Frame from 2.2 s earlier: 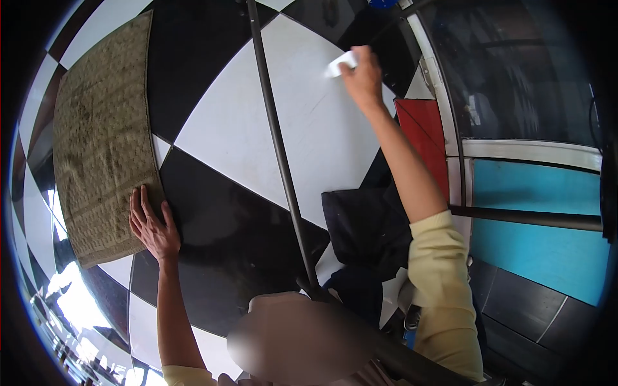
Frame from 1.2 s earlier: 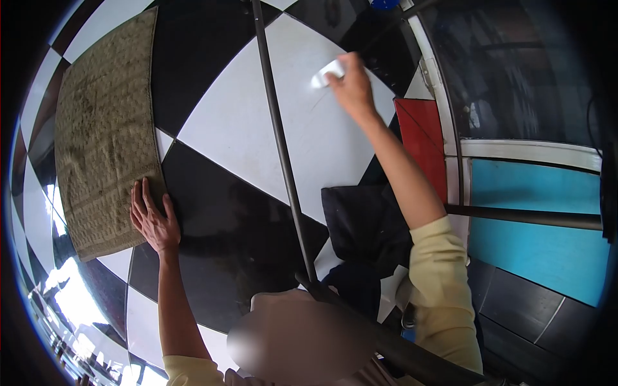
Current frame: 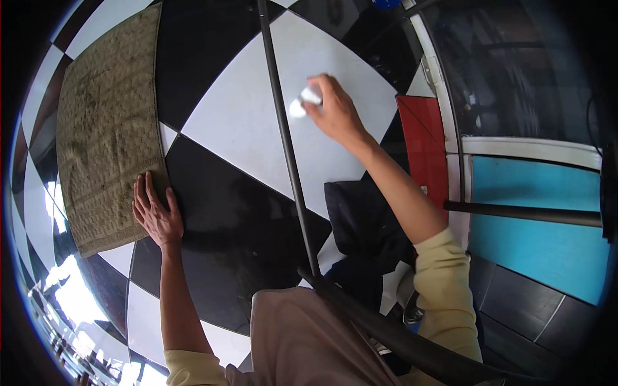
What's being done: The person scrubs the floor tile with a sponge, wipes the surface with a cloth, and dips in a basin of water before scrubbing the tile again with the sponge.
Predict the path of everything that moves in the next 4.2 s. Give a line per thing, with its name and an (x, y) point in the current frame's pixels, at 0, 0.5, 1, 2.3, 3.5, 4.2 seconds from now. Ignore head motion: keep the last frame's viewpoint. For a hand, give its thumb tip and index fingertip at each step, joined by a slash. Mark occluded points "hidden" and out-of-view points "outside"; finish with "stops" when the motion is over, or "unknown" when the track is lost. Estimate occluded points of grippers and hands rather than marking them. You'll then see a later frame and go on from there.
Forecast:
white rectangular sponge: (305, 100) (301, 114) (306, 103) (325, 135) (341, 153) (407, 260)
right hand: (307, 101)/(315, 81) (305, 112)/(311, 92) (310, 104)/(319, 85) (326, 137)/(338, 117) (341, 159)/(357, 143) (410, 262)/(422, 253)

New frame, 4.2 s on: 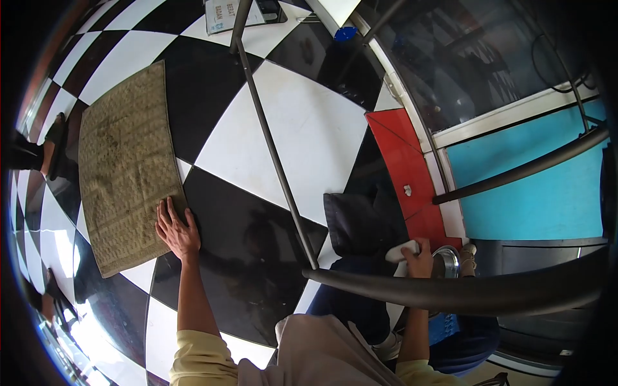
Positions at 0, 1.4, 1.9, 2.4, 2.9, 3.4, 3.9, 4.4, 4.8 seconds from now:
white rectangular sponge: (402, 251) hidden hidden hidden (395, 207) stops
dark gray cloth: (366, 222) (365, 211) (349, 197) (348, 195) (345, 177) (318, 192) (336, 218) (327, 152) (318, 159)
right hand: (403, 250)/(414, 241) (395, 161)/(389, 162) (346, 158)/(355, 143) (348, 154)/(369, 141) (339, 131)/(356, 117) (285, 166)/(281, 145) (304, 217)/(293, 198) (311, 105)/(325, 89) (266, 145)/(262, 124)

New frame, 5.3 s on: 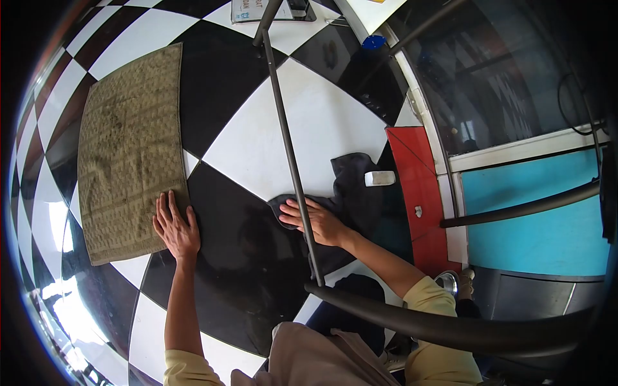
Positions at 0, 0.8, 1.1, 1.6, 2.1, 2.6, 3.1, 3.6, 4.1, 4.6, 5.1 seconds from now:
dark gray cloth: (346, 205) (378, 234) (383, 252) stops
small whitish sponge piece: (418, 211) (418, 211) (418, 211) (418, 211) (418, 211) (435, 254) (424, 290) (430, 287) (434, 290) (441, 293) (424, 293)
right hand: (298, 228)/(282, 217) (357, 263)/(350, 250) (366, 278)/(367, 264) (436, 295)/(437, 288) (425, 227)/(426, 221) (448, 263)/(449, 253) (430, 292)/(430, 291) (434, 292)/(435, 287) (437, 295)/(439, 288) (446, 293)/(445, 290) (426, 297)/(429, 290)

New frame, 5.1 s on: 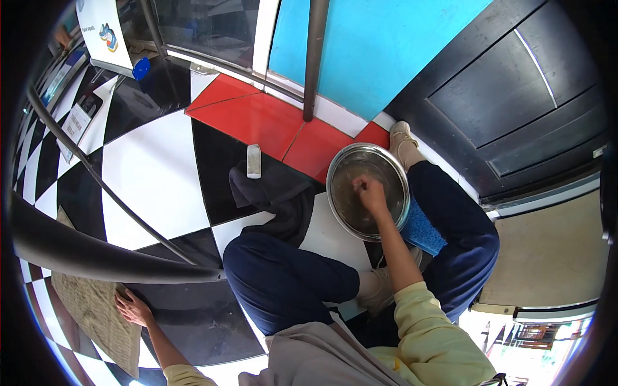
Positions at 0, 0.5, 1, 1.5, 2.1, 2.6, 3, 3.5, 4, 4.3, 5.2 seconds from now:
small whitish sponge piece: (358, 186) (370, 175) (359, 191) (375, 169) (378, 168) hidden hidden hidden hidden (372, 173) (189, 210)
right hand: (358, 189)/(354, 180) (369, 171)/(366, 169) (362, 192)/(357, 184) (372, 170)/(369, 162) (376, 165)/(374, 162) (368, 173)/(366, 166) (370, 182)/(368, 179) (367, 185)/(365, 176) (363, 189)/(362, 184) (369, 175)/(368, 167) (190, 194)/(190, 195)

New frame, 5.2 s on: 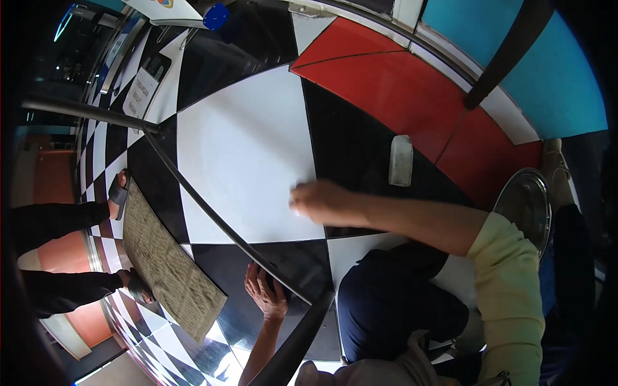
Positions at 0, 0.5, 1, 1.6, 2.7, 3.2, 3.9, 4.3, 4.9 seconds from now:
small whitish sponge piece: (295, 209) (306, 145) (283, 225) hidden hidden (284, 82) (232, 117) hidden hidden
right hand: (299, 193)/(300, 195) (307, 164)/(308, 165) (289, 219)/(287, 220) (269, 228)/(270, 228) (242, 220)/(246, 220) (283, 85)/(281, 86) (228, 127)/(236, 117) (232, 107)/(246, 77) (235, 138)/(234, 111)

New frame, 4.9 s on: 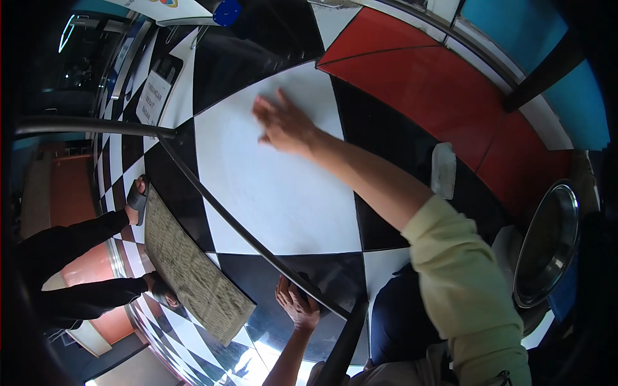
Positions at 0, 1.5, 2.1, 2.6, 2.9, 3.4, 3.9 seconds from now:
small whitish sponge piece: hidden (328, 221) (352, 200) (309, 134) (300, 122) (313, 137) (308, 72)
right hand: (260, 145)/(257, 115) (341, 230)/(338, 229) (361, 222)/(353, 207) (308, 178)/(306, 140) (306, 164)/(298, 130) (315, 189)/(309, 140) (298, 118)/(307, 73)

